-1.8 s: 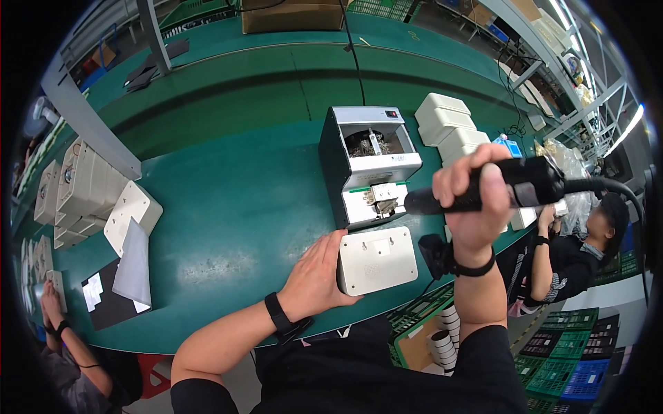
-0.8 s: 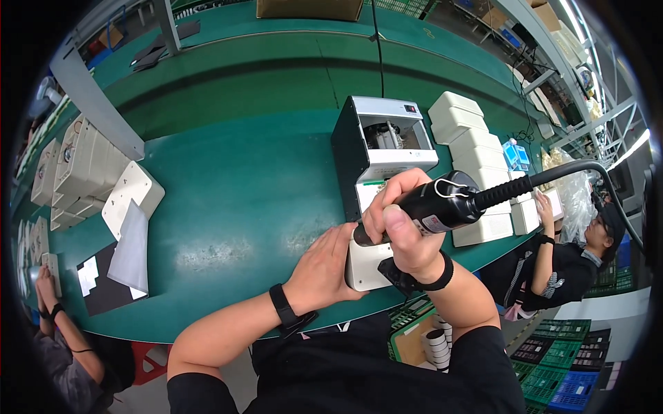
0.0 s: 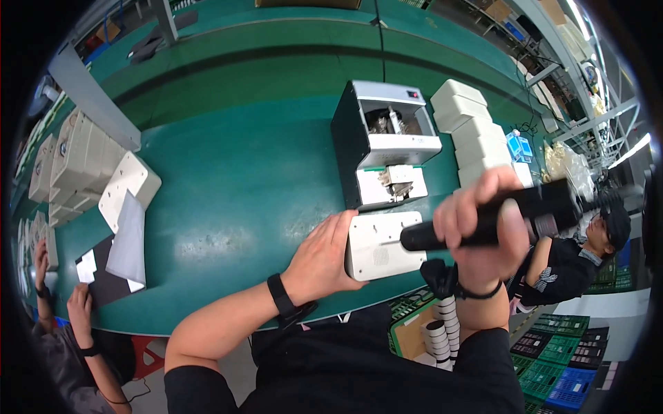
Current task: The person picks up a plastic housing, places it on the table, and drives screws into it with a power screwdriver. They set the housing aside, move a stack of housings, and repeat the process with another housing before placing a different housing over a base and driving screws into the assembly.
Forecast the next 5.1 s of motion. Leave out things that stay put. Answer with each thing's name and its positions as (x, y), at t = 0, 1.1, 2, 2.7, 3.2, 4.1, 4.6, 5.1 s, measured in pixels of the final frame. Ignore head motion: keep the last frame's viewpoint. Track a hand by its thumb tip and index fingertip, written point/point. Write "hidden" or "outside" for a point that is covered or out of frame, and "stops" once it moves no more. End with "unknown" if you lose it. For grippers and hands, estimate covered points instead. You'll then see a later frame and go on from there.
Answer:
black power screwdriver: (495, 219) (466, 259) (512, 260) (494, 259) (493, 254) (491, 250) (491, 248) (540, 251)
cream plastic housing: (385, 245) (384, 245) (380, 242) (379, 243) (379, 243) (379, 244) (378, 243) (364, 242)
left hand: (364, 277)/(357, 213) (360, 277)/(355, 211) (355, 276)/(345, 212) (355, 278)/(345, 213) (356, 278)/(345, 212) (355, 278)/(345, 213) (355, 277)/(345, 213) (322, 280)/(312, 227)
right hand: (511, 201)/(481, 189) (460, 280)/(446, 242) (523, 258)/(507, 237) (482, 260)/(476, 238) (491, 258)/(481, 236) (488, 263)/(477, 237) (483, 260)/(475, 230) (564, 240)/(542, 227)

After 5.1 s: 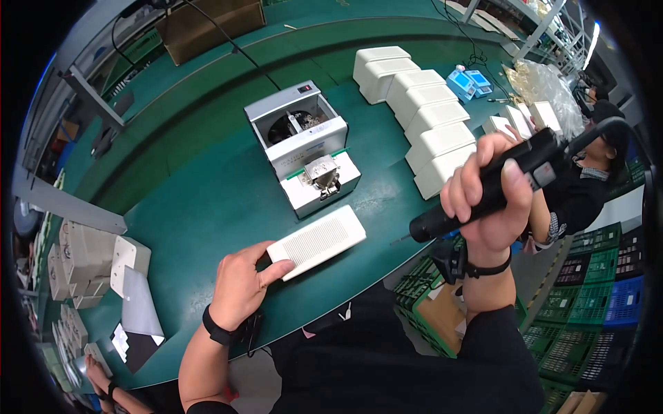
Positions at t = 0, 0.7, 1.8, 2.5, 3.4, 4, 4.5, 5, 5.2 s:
black power screwdriver: (489, 186) (543, 248) (422, 242) (280, 236) (257, 238) (251, 235) (232, 228) (229, 248) (227, 242)
cream plastic housing: (317, 241) (444, 212) (384, 201) stops
pair of cream plastic housings: (443, 158) (443, 158) (443, 158) (468, 150) (473, 147) stops
pair of cream plastic housings: (385, 72) (385, 72) (385, 72) (385, 72) (385, 72) (385, 72) (402, 71) (411, 59) (411, 59)
left hand: (293, 288)/(273, 244) (420, 238)/(413, 204) (413, 287)/(399, 252) (311, 267)/(305, 253) (293, 268)/(286, 253) (289, 273)/(284, 258) (272, 265)/(266, 252) (265, 275)/(260, 260) (260, 275)/(256, 260)
right hand: (516, 160)/(482, 157) (547, 237)/(534, 226) (417, 237)/(407, 220) (435, 160)/(440, 131) (403, 110)/(408, 81) (353, 83)/(358, 55) (383, 69)/(380, 51) (370, 82)/(371, 55) (396, 220)/(371, 173)

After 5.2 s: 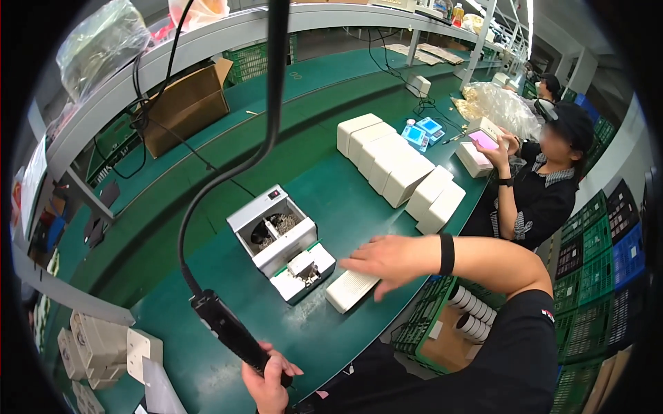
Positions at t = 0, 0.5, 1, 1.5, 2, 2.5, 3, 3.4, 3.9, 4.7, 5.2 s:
black power screwdriver: (236, 336) (244, 356) (301, 313) (377, 277) (374, 277) (377, 274) (363, 274) (356, 218) (330, 237) stops
cream plastic housing: (354, 286) (325, 167) stops
cream plastic housing: (144, 352) (144, 352) (144, 352) (144, 352) (154, 346) (161, 372) (163, 328) (170, 318) (191, 329) (166, 379) (173, 358)
black and white backing sheet: (161, 391) (161, 391) (161, 391) (161, 391) (161, 391) (161, 391) (161, 391) (161, 391) (161, 391) (180, 402) (162, 382)
left hand: (270, 358)/(263, 347) (279, 373)/(271, 362) (322, 354)/(311, 340) (138, 376)/(119, 369) (172, 369)/(137, 355) (172, 397)/(146, 374) (171, 353)/(148, 337) (179, 345)/(148, 321) (206, 352)/(172, 322) (182, 402)/(140, 376) (189, 378)/(152, 355)
right hand: (376, 291)/(346, 257) (337, 172)/(323, 151) (320, 266)/(310, 228) (365, 271)/(370, 249) (358, 273)/(362, 253) (360, 273)/(363, 251) (337, 261)/(338, 247) (345, 203)/(348, 201) (251, 326)/(229, 297) (197, 345)/(181, 338) (131, 334)/(120, 323)

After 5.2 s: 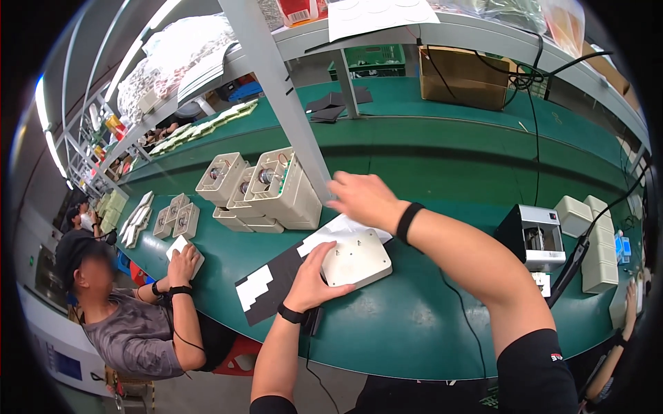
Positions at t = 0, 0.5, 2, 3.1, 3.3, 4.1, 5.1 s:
black power screwdriver: (569, 269) (569, 269) (555, 266) (589, 259) (595, 289) (595, 285) (542, 257)
cream plastic housing: (355, 260) (359, 264) (494, 334) (508, 325) (506, 325) (505, 327) (514, 324)
open housing with speaker and circuit board: (275, 178) (270, 176) (367, 200) stops
left hand: (350, 286)/(333, 242) (357, 286)/(338, 244) (457, 357)/(484, 308) (472, 355)/(485, 299) (471, 355)/(484, 297) (470, 356)/(483, 300) (471, 348)/(483, 300)
right hand: (333, 211)/(330, 194) (276, 202)/(271, 194) (575, 250)/(572, 253) (588, 249)/(589, 239) (593, 272)/(594, 260) (591, 271)/(592, 261) (549, 272)/(557, 257)

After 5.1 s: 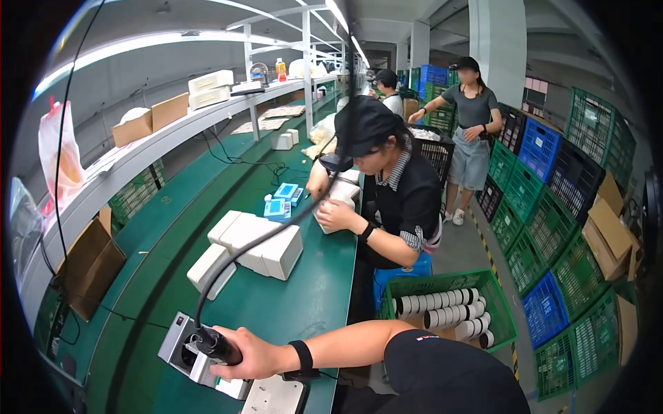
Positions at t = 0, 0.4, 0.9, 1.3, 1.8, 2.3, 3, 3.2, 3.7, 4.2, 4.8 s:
black power screwdriver: (220, 348) (224, 359) (229, 352) (214, 338) (235, 381) (245, 380) (210, 353) (213, 395) (219, 400) (208, 354) (270, 355)
cream plastic housing: (275, 397) (278, 402) (262, 412) (265, 413) outside (263, 413) (264, 413) outside outside (264, 412) (265, 409)
right hand: (214, 373)/(207, 353) (222, 385)/(207, 360) (226, 371)/(219, 349) (200, 341)/(196, 326) (229, 392)/(222, 370) (238, 396)/(232, 374) (196, 352)/(194, 338) (206, 406)/(196, 384) outside/(208, 401) (193, 365)/(188, 344) (258, 365)/(252, 343)

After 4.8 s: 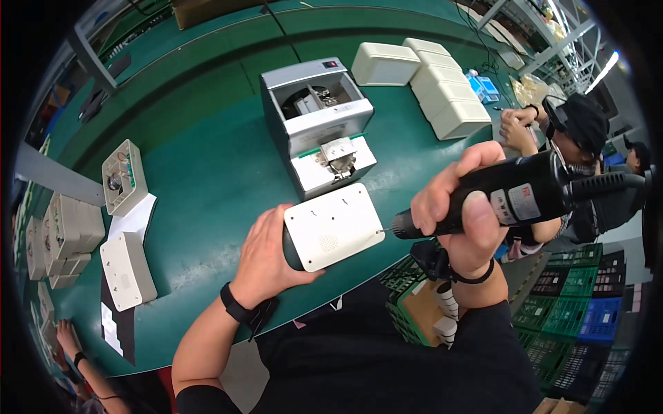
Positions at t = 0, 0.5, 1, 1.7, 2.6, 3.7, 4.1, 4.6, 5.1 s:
black power screwdriver: (485, 200) (446, 205) (461, 122) (382, 267) (536, 200) (540, 262) (478, 241) (454, 240) (432, 99)
cream plastic housing: (334, 227) (336, 227) (338, 229) (326, 231) (340, 230) (477, 141) stops
cream plastic housing: (127, 270) (127, 270) (127, 270) (127, 270) (127, 270) (127, 270) (127, 270) (222, 261) (313, 257)
left hand: (317, 270)/(294, 207) (317, 270)/(293, 207) (320, 271)/(296, 211) (320, 267)/(294, 206) (321, 263)/(296, 211) (430, 183)/(417, 148) (132, 261)/(101, 254) (231, 297)/(207, 250) (305, 295)/(276, 223)
right hand: (468, 194)/(464, 162) (410, 210)/(422, 184) (436, 106)/(435, 88) (319, 316)/(334, 234) (597, 208)/(526, 137) (538, 274)/(525, 240) (492, 239)/(471, 215) (464, 242)/(447, 208) (410, 80)/(406, 67)

